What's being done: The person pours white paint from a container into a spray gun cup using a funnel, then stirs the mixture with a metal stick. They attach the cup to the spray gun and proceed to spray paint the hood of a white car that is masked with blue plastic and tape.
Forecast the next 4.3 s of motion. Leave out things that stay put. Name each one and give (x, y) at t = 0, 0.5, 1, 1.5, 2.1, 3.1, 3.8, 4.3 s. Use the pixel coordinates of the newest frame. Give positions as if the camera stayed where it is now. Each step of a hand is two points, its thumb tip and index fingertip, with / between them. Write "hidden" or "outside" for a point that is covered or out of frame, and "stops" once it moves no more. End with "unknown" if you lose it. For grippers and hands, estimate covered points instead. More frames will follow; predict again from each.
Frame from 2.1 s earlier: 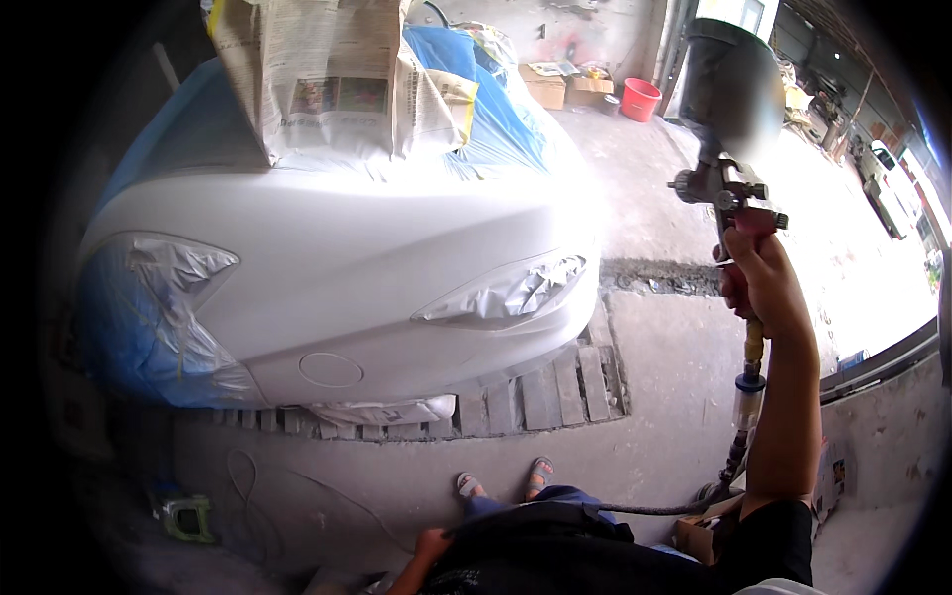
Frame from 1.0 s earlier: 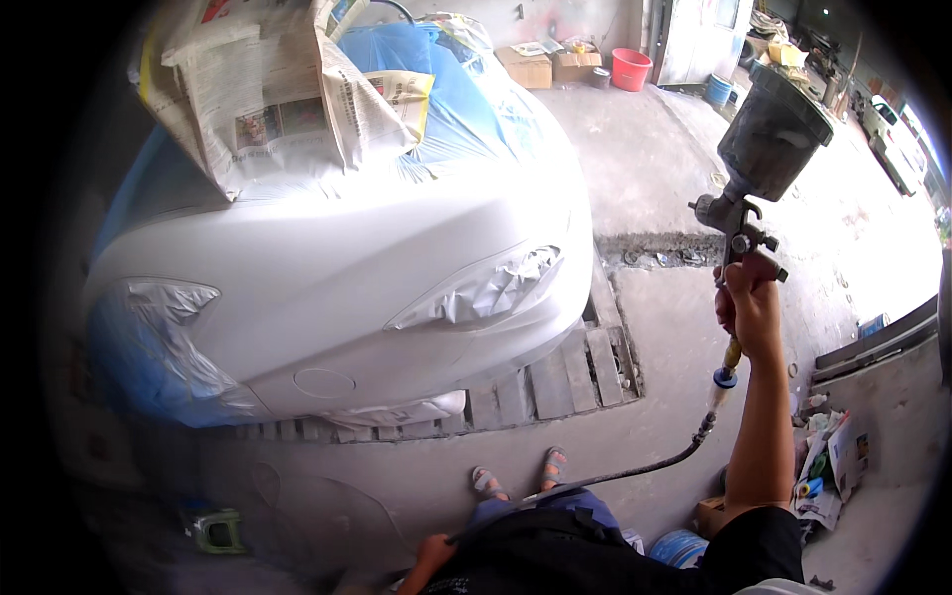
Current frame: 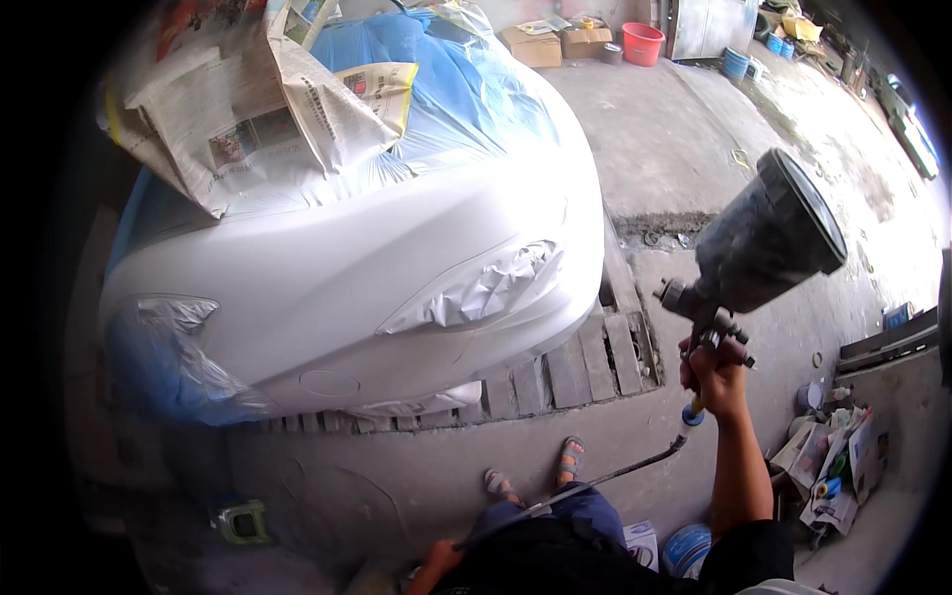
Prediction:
paint spray gun with dark cup: (724, 287) (723, 309) (329, 389) (184, 404) (563, 396) (191, 417) (321, 465) (301, 447)
long grey air hose: (565, 494) (524, 522) (407, 545) (361, 545) (421, 542) (325, 542) (364, 541) (357, 539)
left hand: (467, 548)/(457, 549) (451, 547)/(446, 547) (398, 543)/(397, 541) (393, 564)/(392, 564) (391, 546)/(390, 546) (365, 561)/(364, 559) (370, 554)/(370, 553) (365, 553)/(367, 552)
right hand: (695, 350)/(689, 349) (677, 402)/(672, 376) (366, 467)/(383, 477) (216, 468)/(223, 464) (518, 465)/(530, 465) (214, 470)/(219, 466) (344, 499)/(362, 495) (318, 489)/(330, 485)

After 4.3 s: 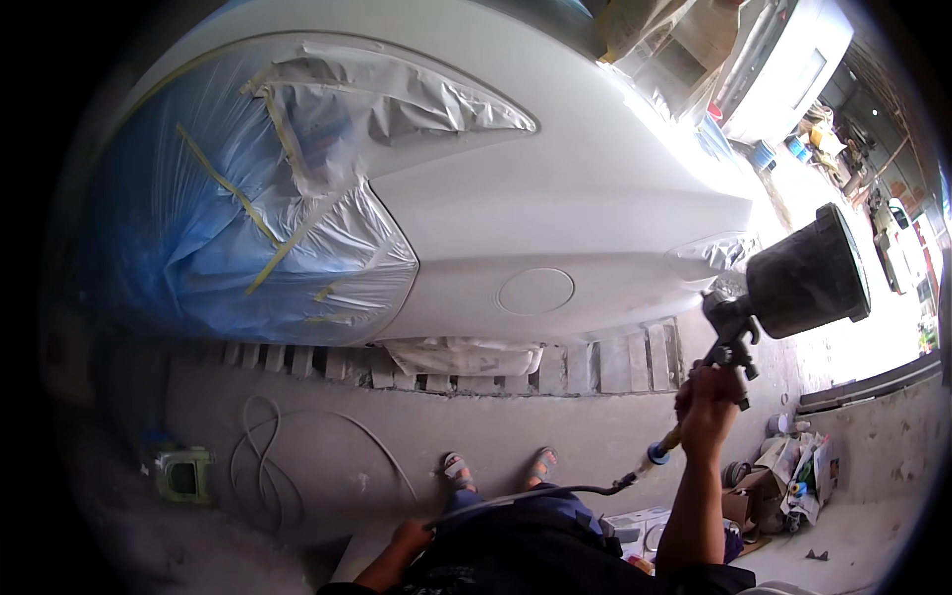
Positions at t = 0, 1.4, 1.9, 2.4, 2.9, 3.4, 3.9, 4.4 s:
paint spray gun with dark cup: (756, 305) (705, 352) (609, 368) (779, 379) (601, 419) (661, 404) (754, 390) (512, 454)
long grey air hose: (524, 495) (507, 494) (456, 517) (554, 486) (460, 516) (473, 507) (552, 476) (437, 518)
left hand: (432, 530)/(426, 529) (434, 536)/(426, 535) (395, 563)/(387, 562) (453, 537)/(443, 537) (409, 564)/(401, 563) (402, 565)/(393, 564) (458, 544)/(447, 546) (393, 566)/(386, 564)
right hand: (703, 368)/(692, 370) (650, 401)/(644, 418) (560, 428)/(557, 419) (732, 401)/(728, 400) (544, 445)/(542, 443) (599, 428)/(607, 415) (713, 400)/(713, 392) (492, 448)/(491, 448)

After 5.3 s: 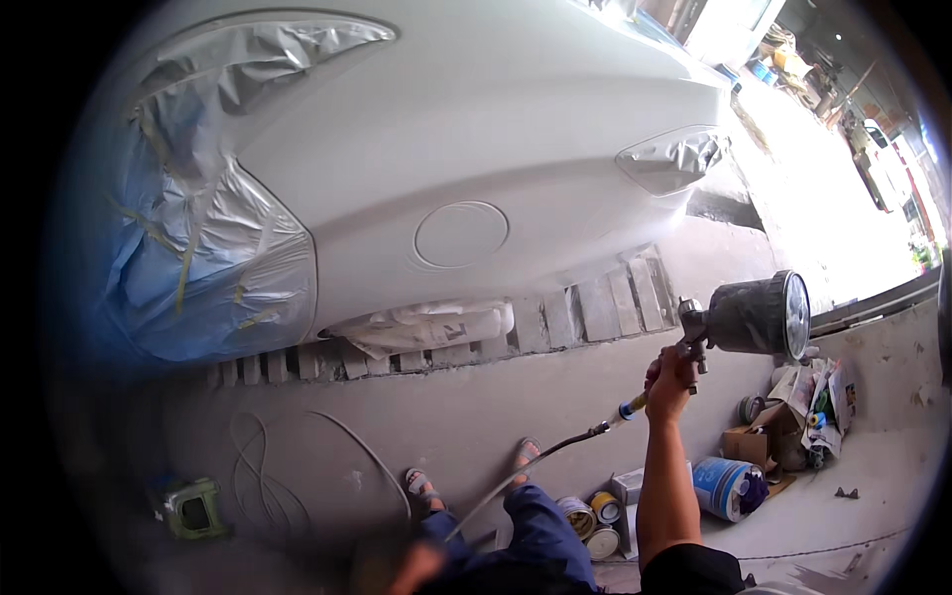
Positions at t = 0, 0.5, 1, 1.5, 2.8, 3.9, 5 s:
paint spray gun with dark cup: (717, 324) (464, 435) (691, 341) (638, 350) (548, 395) (591, 361) (546, 381)
long grey air hose: (513, 476) (421, 516) (488, 495) (469, 499) (447, 520) (467, 500) (434, 508)
left hand: (443, 554)/(432, 557) (390, 577)/(381, 577) (422, 569)/(412, 570) (429, 569)/(421, 572) (424, 577)/(416, 579) (426, 570)/(418, 571) (411, 568)/(407, 570)
right hand: (677, 343)/(668, 352) (442, 459)/(439, 456) (635, 370)/(634, 368) (585, 379)/(581, 391) (503, 419)/(505, 425) (546, 393)/(552, 394) (510, 410)/(512, 406)

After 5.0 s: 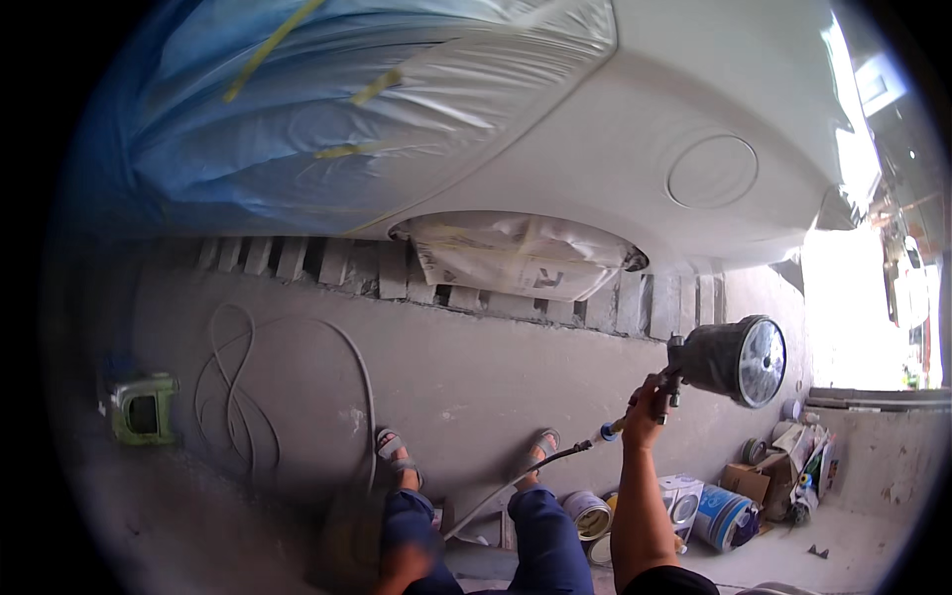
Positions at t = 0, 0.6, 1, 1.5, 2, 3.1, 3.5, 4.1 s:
paint spray gun with dark cup: (699, 361) (410, 340) (366, 310) (382, 293) (438, 360) (632, 419) (552, 362) (673, 378)
long grey air hose: (506, 486) (430, 490) (413, 471) (420, 467) (424, 483) (457, 487) (442, 494) (466, 491)
left hand: (434, 552)/(423, 552) (412, 546)/(403, 544) (401, 536)/(391, 529) (401, 532)/(392, 525) (406, 532)/(397, 525) (391, 523)/(384, 517) (371, 530)/(364, 527) (366, 529)/(358, 529)
right hand: (648, 384)/(648, 380) (440, 361)/(439, 339) (398, 336)/(397, 319) (409, 331)/(412, 313) (445, 367)/(447, 344) (584, 416)/(593, 402) (518, 389)/(515, 388) (614, 389)/(613, 391)

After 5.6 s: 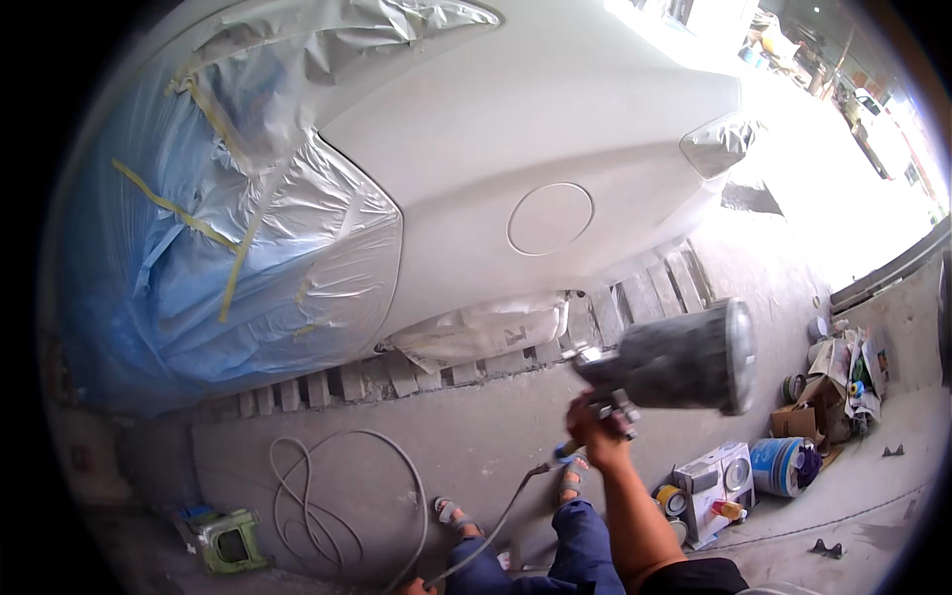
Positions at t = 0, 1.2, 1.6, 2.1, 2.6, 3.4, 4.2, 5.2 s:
paint spray gun with dark cup: (634, 369) (666, 326) (853, 349) (838, 359) (867, 298) (850, 211) (831, 180) (816, 229)
long grey air hose: (495, 531) (519, 498) (570, 484) (621, 463) (708, 397) (766, 318) (809, 335) (809, 362)
left hand: (436, 579)/(430, 574) (445, 541)/(444, 539) (453, 522)/(451, 520) (482, 529)/(476, 523) (600, 502)/(582, 506) (699, 454)/(687, 463) (793, 463)/(786, 473) (773, 454)/(768, 460)
right hand: (580, 412)/(582, 403) (627, 396)/(624, 382) (812, 368)/(800, 365) (802, 372)/(795, 362) (846, 305)/(835, 298) (841, 222)/(830, 218) (833, 206)/(822, 202) (819, 257)/(809, 246)

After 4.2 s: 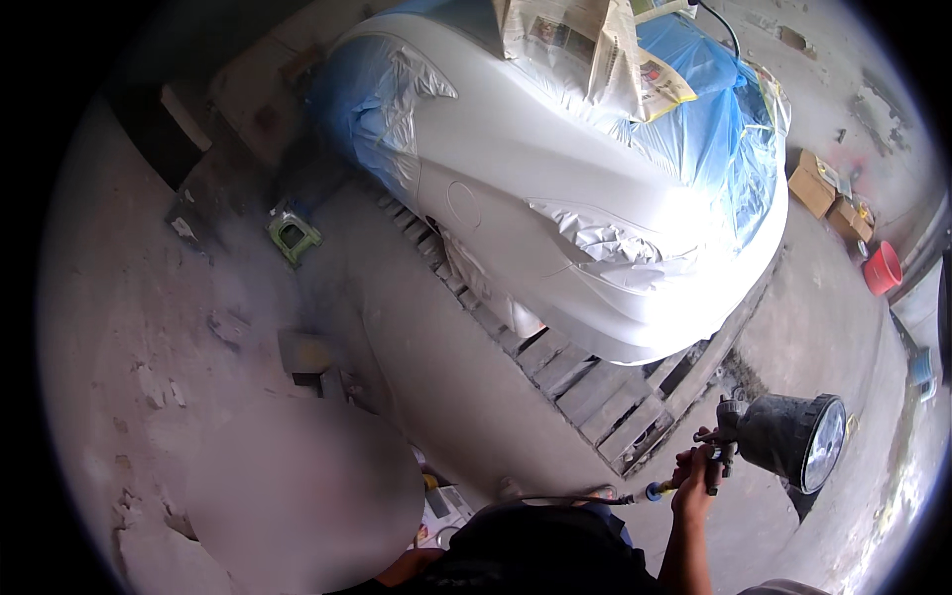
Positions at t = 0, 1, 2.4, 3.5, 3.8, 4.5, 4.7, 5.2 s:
paint spray gun with dark cup: (751, 431) (674, 453) (517, 381) (592, 430) (649, 449) (655, 436) (684, 442) (628, 400)
long grey air hose: (543, 498) (493, 483) (415, 404) (451, 423) (477, 430) (478, 439) (493, 437) (467, 439)
left hand: (439, 561)/(431, 559) (411, 476)/(405, 471) (363, 415)/(358, 410) (389, 424)/(384, 419) (408, 425)/(403, 419) (398, 432)/(391, 428) (410, 432)/(403, 426) (384, 438)/(376, 436)
right hand: (704, 447)/(706, 434) (632, 467)/(646, 455) (495, 386)/(497, 383) (559, 418)/(559, 422) (611, 441)/(606, 446) (612, 432)/(613, 434) (643, 437)/(642, 443) (579, 406)/(584, 405)

